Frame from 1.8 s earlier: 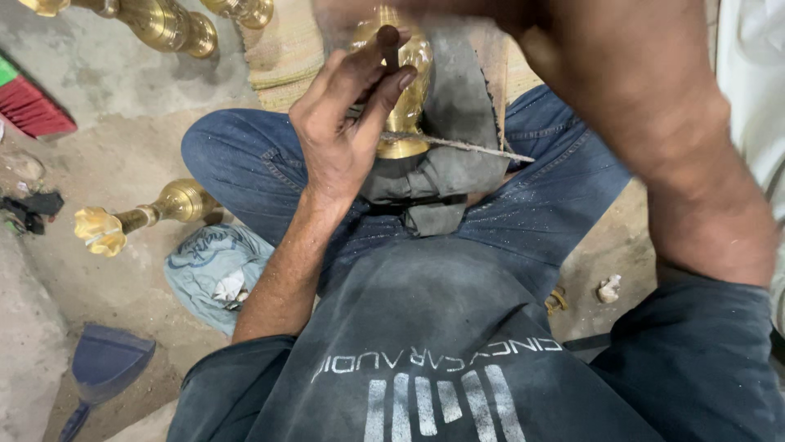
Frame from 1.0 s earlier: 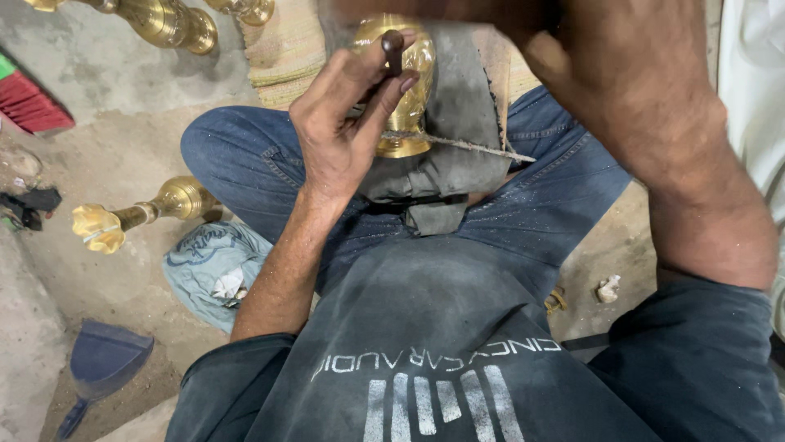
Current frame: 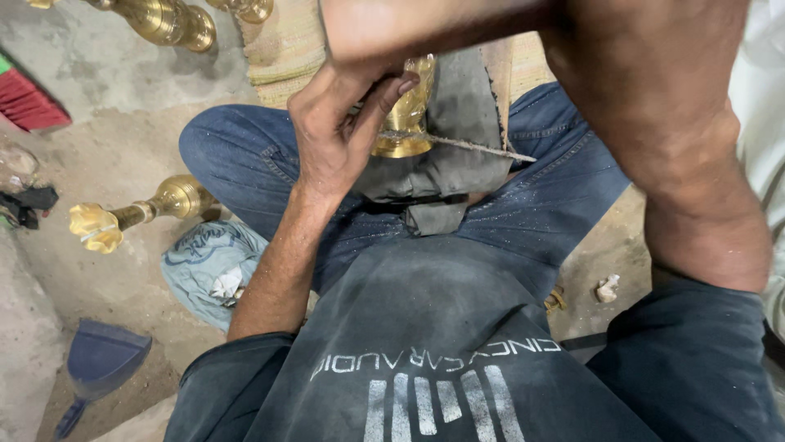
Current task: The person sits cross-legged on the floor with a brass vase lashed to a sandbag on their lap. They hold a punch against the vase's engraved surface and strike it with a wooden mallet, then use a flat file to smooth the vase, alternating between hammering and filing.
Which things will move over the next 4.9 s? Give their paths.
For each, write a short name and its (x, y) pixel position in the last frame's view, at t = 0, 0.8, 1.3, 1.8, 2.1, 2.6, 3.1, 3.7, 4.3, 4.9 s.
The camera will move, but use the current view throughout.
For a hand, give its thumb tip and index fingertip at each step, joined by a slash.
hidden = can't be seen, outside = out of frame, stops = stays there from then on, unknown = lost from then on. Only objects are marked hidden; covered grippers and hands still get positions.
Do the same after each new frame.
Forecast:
wooden mallet: (485, 15) (483, 21) (477, 26) (472, 31) (487, 29) (510, 38) (527, 67) (527, 48) (490, 7) (492, 11)
metal punch: hidden hidden hidden hidden (404, 73) (422, 91) hidden hidden (393, 69) (331, 114)
left hand: (407, 84)/(393, 58) (408, 88)/(392, 61) (403, 88)/(391, 65) (392, 98)/(388, 77) (403, 95)/(389, 71) (414, 116)/(416, 80) (398, 119)/(396, 86) (420, 119)/(425, 83) (402, 96)/(399, 62) (197, 290)/(239, 323)
right hand: outside/(577, 0) (596, 4)/(575, 5) unknown

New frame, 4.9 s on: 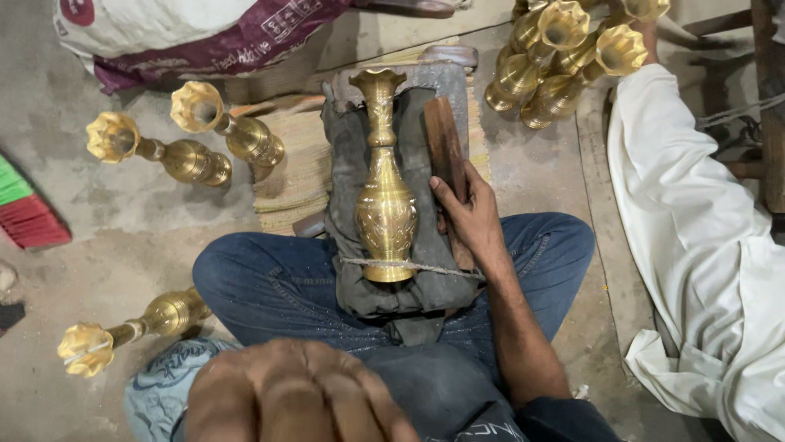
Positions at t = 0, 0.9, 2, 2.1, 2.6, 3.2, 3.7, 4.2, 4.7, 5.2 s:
wooden mallet: (451, 176) (450, 175) (451, 177) (451, 177) (450, 177) (453, 175) (452, 174) (453, 171) (458, 191) (471, 208)
metal punch: (339, 255) (169, 413) (425, 224) (427, 224) (429, 224) (433, 223) (433, 224) (377, 202) (404, 220) hidden
left hand: (227, 413)/outside (226, 413)/(287, 408) (425, 239)/(420, 215) (427, 240)/(421, 217) (427, 240)/(423, 217) (430, 239)/(426, 216) (428, 241)/(424, 220) (391, 225)/(385, 201) (401, 248)/(404, 219) (398, 248)/(399, 228)
right hand: (434, 181)/(440, 176) (432, 180)/(436, 178) (435, 180)/(439, 172) (436, 181)/(441, 171) (435, 179)/(440, 171) (436, 180)/(444, 175) (436, 180)/(442, 170) (434, 196)/(454, 172) (465, 219)/(472, 179) (493, 213)/(493, 192)

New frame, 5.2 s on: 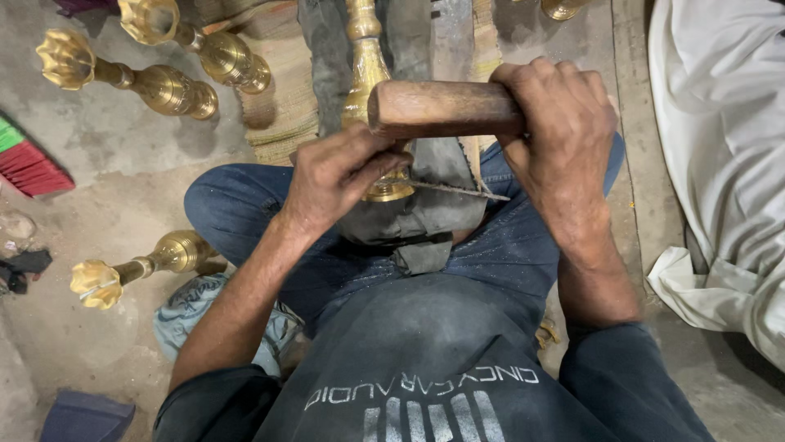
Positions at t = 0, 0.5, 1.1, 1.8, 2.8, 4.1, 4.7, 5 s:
wooden mallet: (478, 109) (481, 114) (492, 117) (486, 122) (474, 125) (648, 51) (479, 133) (484, 124)
right hand: (505, 114)/(504, 85) (499, 115)/(509, 90) (497, 114)/(511, 89) (491, 126)/(504, 98) (488, 130)/(490, 101) (525, 137)/(524, 49) (487, 134)/(486, 98) (494, 120)/(499, 93)

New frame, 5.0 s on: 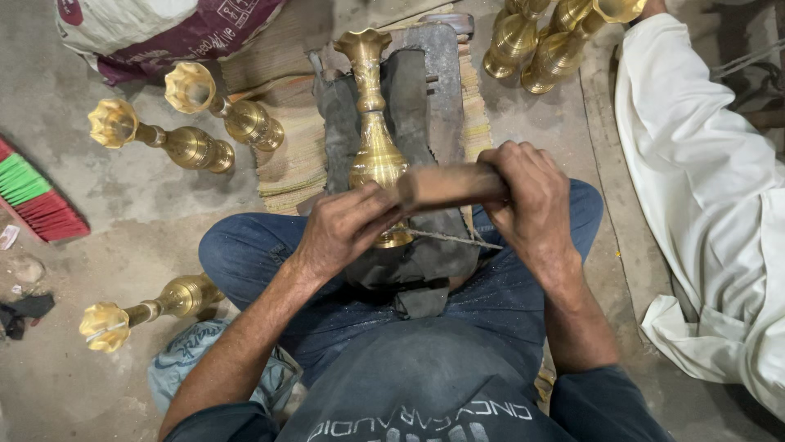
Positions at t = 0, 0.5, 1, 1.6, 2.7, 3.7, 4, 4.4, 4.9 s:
wooden mallet: (472, 183) (477, 182) (472, 185) (483, 181) (477, 186) (538, 194) (525, 278) (497, 289) (497, 289)
metal punch: hidden hidden hidden (406, 198) hidden (237, 175) (247, 188) (287, 165) (337, 136)
flat rectangular filing stone: (309, 204) (309, 204) (309, 204) (309, 204) (309, 204) (309, 204) (309, 204) (306, 175) (303, 130)
left hand: (393, 220)/(396, 193) (402, 222)/(400, 199) (403, 221)/(388, 205) (399, 222)/(399, 193) (401, 225)/(396, 203) (266, 172)/(253, 172) (256, 181)/(244, 165) (324, 188)/(323, 185) (333, 130)/(280, 115)
right hand: (482, 179)/(484, 158) (492, 182)/(489, 159) (495, 186)/(496, 170) (479, 183)/(497, 166) (498, 193)/(499, 177) (522, 219)/(550, 209) (535, 265)/(560, 263) (404, 166)/(419, 111) (386, 177)/(369, 143)

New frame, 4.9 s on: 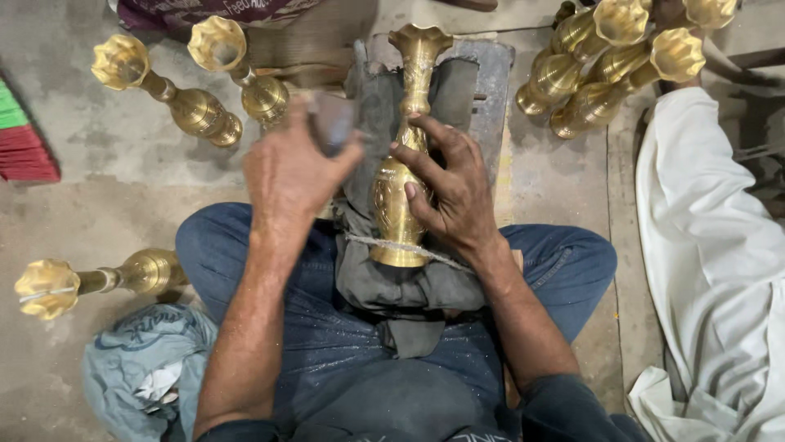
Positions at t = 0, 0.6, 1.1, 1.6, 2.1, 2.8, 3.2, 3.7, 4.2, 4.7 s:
metal punch: (363, 136) (345, 100) (358, 143) (359, 150) (354, 161) (357, 154) (354, 156) (358, 142) (350, 168) (351, 157)
flat rectangular filing stone: (331, 120) (369, 118) (370, 124) (367, 126) stops
left hand: (361, 129)/(307, 101) (377, 123)/(338, 93) (359, 154)/(358, 135) (357, 169)/(356, 138) (354, 178)/(353, 148) (350, 180)/(348, 157) (351, 174)/(349, 146) (352, 178)/(350, 153) (349, 181)/(347, 148) (348, 178)/(348, 146)
right hand: (408, 188)/(397, 149) (431, 126)/(437, 87) (425, 135)/(411, 101) (385, 192)/(372, 153) (381, 192)/(372, 160) (382, 190)/(368, 157) (378, 187)/(368, 155) stops

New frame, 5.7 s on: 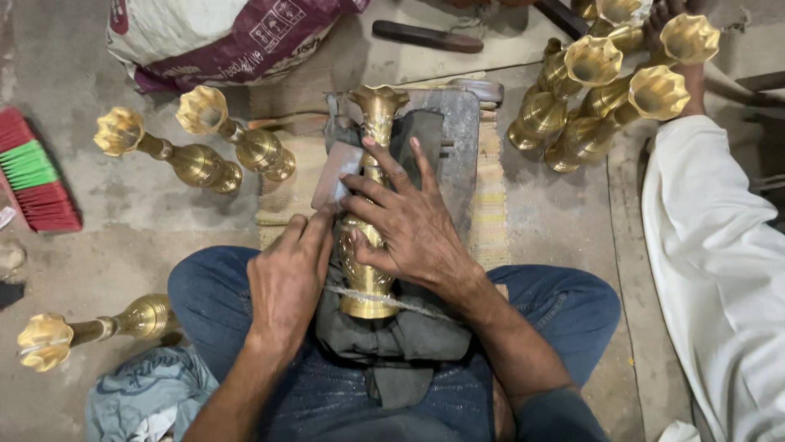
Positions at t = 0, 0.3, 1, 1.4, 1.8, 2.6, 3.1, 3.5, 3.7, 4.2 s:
metal punch: (330, 211) (332, 209) (337, 194) (335, 203) (334, 209) (336, 191) (338, 190) (326, 198) (327, 195) (330, 176)
left hand: (332, 223)/(327, 197) (332, 223)/(330, 197) (335, 222)/(330, 202) (336, 223)/(330, 205) (335, 221)/(330, 199) (330, 220)/(328, 194) (338, 218)/(332, 197) (330, 217)/(328, 193) (332, 209)/(329, 187) (331, 195)/(331, 177)
right hand: (351, 238)/(350, 205) (357, 237)/(348, 200) (357, 236)/(349, 197) (358, 238)/(349, 199) (356, 236)/(353, 203) (361, 237)/(354, 202) (363, 234)/(354, 197) (338, 220)/(362, 149) (347, 214)/(353, 145) (345, 164)/(337, 141)

